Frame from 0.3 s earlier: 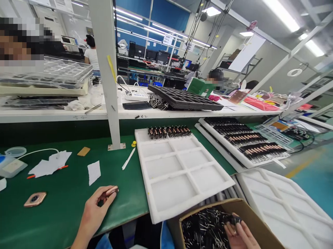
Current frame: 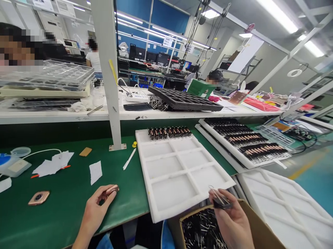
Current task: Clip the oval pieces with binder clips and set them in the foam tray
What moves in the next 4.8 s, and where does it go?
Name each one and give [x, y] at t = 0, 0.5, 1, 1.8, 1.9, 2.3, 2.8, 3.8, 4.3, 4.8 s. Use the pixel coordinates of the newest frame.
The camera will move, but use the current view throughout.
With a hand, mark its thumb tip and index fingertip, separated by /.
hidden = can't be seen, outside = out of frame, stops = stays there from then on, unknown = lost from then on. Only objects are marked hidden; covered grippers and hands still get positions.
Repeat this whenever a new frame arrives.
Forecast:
rose-gold oval piece: [111, 190] [111, 190] [111, 189] [104, 190] [104, 190] [105, 190] [108, 190] [100, 191] [101, 192] [103, 192]
black binder clip: [220, 201] [162, 151] [149, 143] [120, 175] [120, 175] [119, 184] [115, 188] [100, 204] stops
left hand: [115, 192]/[115, 186] [114, 191]/[114, 186] [113, 191]/[114, 186] [105, 189]/[104, 184] [105, 189]/[104, 183] [105, 189]/[104, 184] [110, 190]/[108, 185] [104, 189]/[103, 184] [107, 190]/[106, 185] [109, 192]/[108, 186]
right hand: [219, 206]/[220, 192] [167, 151]/[166, 146] [151, 144]/[152, 147] [122, 180]/[125, 176] [123, 181]/[124, 174] [122, 178]/[123, 181] [120, 184]/[117, 184] [193, 233]/[196, 235] unknown

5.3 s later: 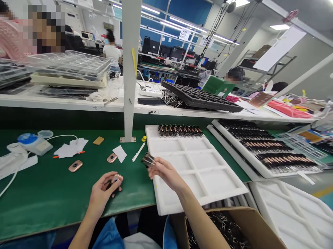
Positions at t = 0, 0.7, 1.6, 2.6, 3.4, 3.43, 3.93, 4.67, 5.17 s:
rose-gold oval piece: [117, 180] [119, 183] [121, 199] [121, 168] [124, 172] [124, 172] [129, 169] [156, 127] [157, 129]
black binder clip: [110, 185] [109, 185] [113, 205] [119, 176] [117, 174] [117, 173] [122, 169] hidden hidden
black binder clip: [148, 160] [128, 177] [139, 161] [136, 164] [132, 170] [132, 170] [135, 168] [156, 125] [156, 126]
left hand: [120, 180]/[117, 173] [119, 182]/[119, 175] [114, 170]/[112, 168] [118, 165]/[126, 167] [128, 172]/[130, 167] [128, 172]/[130, 167] [131, 169]/[132, 165] [115, 159]/[112, 154] [112, 156]/[107, 153]
right hand: [156, 163]/[153, 165] [133, 172]/[128, 175] [143, 159]/[138, 159] [142, 159]/[139, 158] [138, 167]/[135, 160] [138, 167]/[135, 161] [134, 167]/[132, 163] [156, 130]/[158, 129] [156, 133]/[158, 130]

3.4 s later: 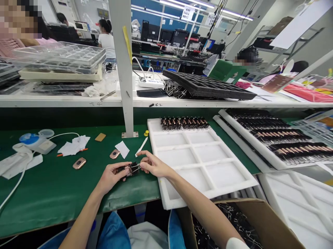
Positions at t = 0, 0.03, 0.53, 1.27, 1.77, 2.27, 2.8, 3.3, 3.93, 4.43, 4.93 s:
rose-gold oval piece: [126, 169] [127, 169] [131, 166] [159, 121] stops
black binder clip: [119, 171] [119, 171] [124, 166] hidden hidden [160, 127] stops
black binder clip: [134, 167] [134, 167] [137, 164] [157, 118] stops
rose-gold oval piece: [114, 154] [114, 154] [114, 154] [115, 154] [108, 154] [112, 155] [113, 158] [128, 163] [129, 168] [124, 166] [128, 169]
black binder clip: hidden hidden hidden hidden hidden hidden hidden [268, 233] [150, 152] [140, 161] [137, 167]
left hand: [130, 169]/[132, 163] [131, 169]/[133, 163] [133, 166]/[135, 161] [117, 155]/[114, 150] [114, 153]/[109, 149] [116, 155]/[116, 151] [118, 156]/[118, 153] [131, 164]/[130, 159] [133, 169]/[130, 163] [125, 166]/[125, 161] [129, 169]/[128, 163]
right hand: [140, 164]/[137, 157] [140, 164]/[137, 157] [136, 164]/[134, 159] [158, 124]/[160, 123] [158, 127]/[161, 124] [236, 223]/[239, 224] [220, 227]/[225, 237] [271, 228]/[266, 232] [153, 147]/[156, 158] [144, 169]/[145, 160] [143, 165]/[138, 166]

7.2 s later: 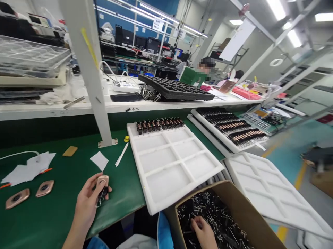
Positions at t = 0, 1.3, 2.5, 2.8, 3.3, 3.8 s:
rose-gold oval piece: [102, 182] [112, 161] [110, 158] [110, 160] [109, 164] [132, 130]
black binder clip: [103, 194] [108, 168] [104, 161] [103, 161] [102, 164] [134, 135]
black binder clip: hidden [169, 179] [118, 156] [116, 157] [114, 160] [130, 126]
left hand: [106, 180]/[103, 173] [115, 161]/[113, 155] [113, 157]/[114, 153] [114, 158]/[116, 154] [112, 160]/[115, 155] [112, 159]/[114, 156]
right hand: [193, 217]/[191, 225] [171, 190]/[159, 187] [124, 151]/[122, 145] [122, 153]/[120, 149] [115, 159]/[114, 155] [134, 131]/[136, 130]

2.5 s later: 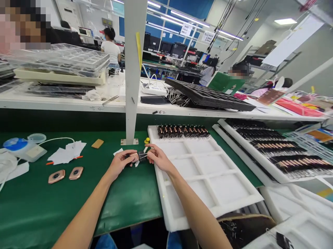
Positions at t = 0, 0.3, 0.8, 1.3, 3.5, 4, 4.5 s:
rose-gold oval piece: [134, 157] [134, 159] [133, 161] [157, 131] stops
black binder clip: [128, 158] [127, 159] [126, 161] [157, 136] stops
black binder clip: [142, 156] [140, 157] [139, 158] [156, 127] stops
rose-gold oval piece: [76, 173] [76, 173] [76, 173] [76, 173] [134, 159] [130, 159] [128, 154]
black binder clip: hidden hidden hidden hidden hidden [202, 178] [146, 148]
right hand: [147, 152]/[145, 146] [146, 154]/[143, 149] [137, 159]/[136, 155] [157, 133]/[159, 132] unknown

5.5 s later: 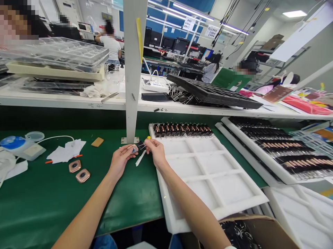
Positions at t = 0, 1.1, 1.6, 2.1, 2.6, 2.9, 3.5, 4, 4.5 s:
rose-gold oval piece: [133, 149] [129, 149] [134, 149] [132, 151] [138, 154] [140, 152] [141, 154] [138, 151] [138, 151]
black binder clip: [140, 146] [138, 153] [131, 159] [131, 161] [135, 163] [136, 160] [136, 162] [130, 153] [131, 155]
left hand: [134, 148]/[134, 145] [135, 149]/[134, 144] [138, 151]/[137, 147] [138, 150]/[135, 148] [143, 155]/[142, 153] [142, 152]/[141, 148] [144, 155]/[144, 153] [83, 158]/[96, 156] [138, 155]/[134, 147]
right hand: [145, 140]/[145, 142] [258, 211]/[261, 211] unknown

